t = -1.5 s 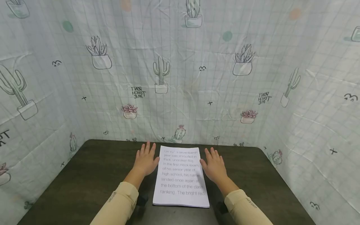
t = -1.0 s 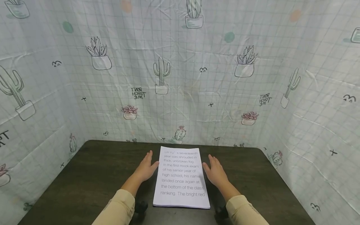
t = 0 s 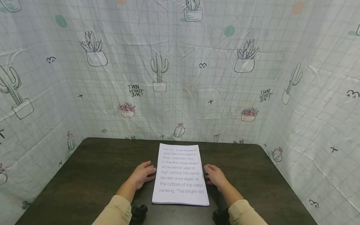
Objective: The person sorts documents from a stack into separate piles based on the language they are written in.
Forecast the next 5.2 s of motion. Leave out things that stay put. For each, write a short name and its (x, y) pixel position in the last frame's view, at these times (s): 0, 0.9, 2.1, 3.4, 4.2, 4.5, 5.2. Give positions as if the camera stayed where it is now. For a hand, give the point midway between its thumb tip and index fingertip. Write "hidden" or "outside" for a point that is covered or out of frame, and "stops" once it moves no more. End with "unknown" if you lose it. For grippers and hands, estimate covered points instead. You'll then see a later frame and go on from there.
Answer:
white sheet with English text: (180, 173) (181, 173) (180, 170) (183, 156) (197, 154) (202, 154) (213, 155)
left hand: (160, 164) (164, 175) (164, 172) (166, 164) (179, 161) (184, 162) (195, 162)
right hand: (212, 165) (209, 178) (208, 178) (213, 165) (227, 163) (232, 164) (243, 165)

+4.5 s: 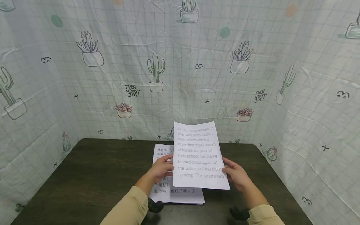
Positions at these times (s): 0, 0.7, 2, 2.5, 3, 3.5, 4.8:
white sheet with English text: (199, 153) (209, 155) (228, 163) (229, 168) (229, 173) stops
left hand: (181, 161) (191, 162) (211, 168) (215, 176) (217, 180) (218, 181) (184, 158)
right hand: (228, 163) (238, 164) (259, 171) (260, 175) (259, 177) (260, 177) (239, 161)

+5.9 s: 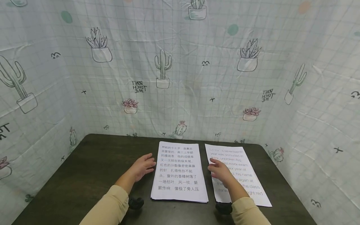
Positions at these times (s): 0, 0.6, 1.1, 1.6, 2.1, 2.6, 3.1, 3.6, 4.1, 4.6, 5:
white sheet with large Chinese text: (179, 170) (179, 170) (181, 170) (181, 169) (179, 168) (179, 166) (180, 162) (181, 161) (177, 155) (169, 152) (159, 151)
left hand: (160, 158) (160, 163) (165, 165) (165, 166) (164, 166) (163, 164) (165, 160) (166, 162) (161, 160) (152, 156) (142, 154)
right hand: (215, 163) (211, 168) (209, 169) (209, 170) (208, 170) (207, 170) (208, 168) (209, 165) (206, 161) (199, 160) (189, 158)

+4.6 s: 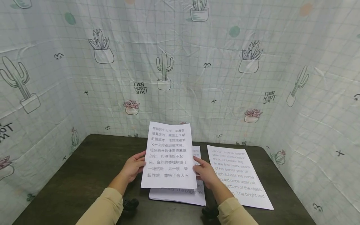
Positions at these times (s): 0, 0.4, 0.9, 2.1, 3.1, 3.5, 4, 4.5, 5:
white sheet with large Chinese text: (170, 154) (159, 152) (149, 153) (129, 158) (123, 165) (123, 167) stops
left hand: (153, 157) (143, 155) (132, 155) (113, 159) (106, 164) (106, 165) (105, 163) (107, 159) (122, 154)
right hand: (199, 161) (189, 159) (179, 160) (159, 164) (152, 170) (151, 171) (151, 170) (153, 165) (161, 160)

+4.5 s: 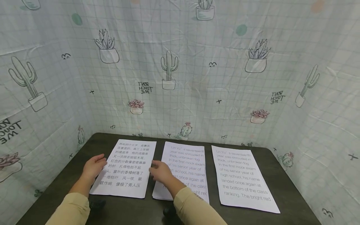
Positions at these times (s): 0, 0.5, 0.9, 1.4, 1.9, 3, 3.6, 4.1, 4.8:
left hand: (111, 158) (126, 153) (137, 152) (149, 153) (161, 153) (165, 164) (165, 171) stops
right hand: (157, 164) (165, 160) (174, 158) (188, 156) (200, 156) (217, 168) (215, 175) stops

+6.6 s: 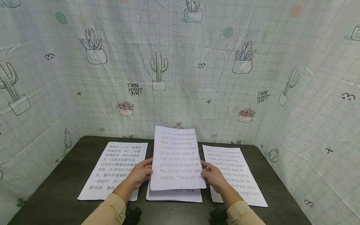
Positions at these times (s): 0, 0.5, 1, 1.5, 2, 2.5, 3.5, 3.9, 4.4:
white sheet with English text: (177, 157) (185, 156) (195, 156) (207, 159) (219, 162) (227, 167) (230, 174) stops
left hand: (160, 165) (168, 163) (177, 162) (189, 165) (201, 167) (210, 170) (213, 177) (215, 177) (207, 170)
right hand: (207, 167) (215, 167) (224, 167) (238, 171) (250, 175) (260, 179) (262, 183) (263, 183) (259, 176)

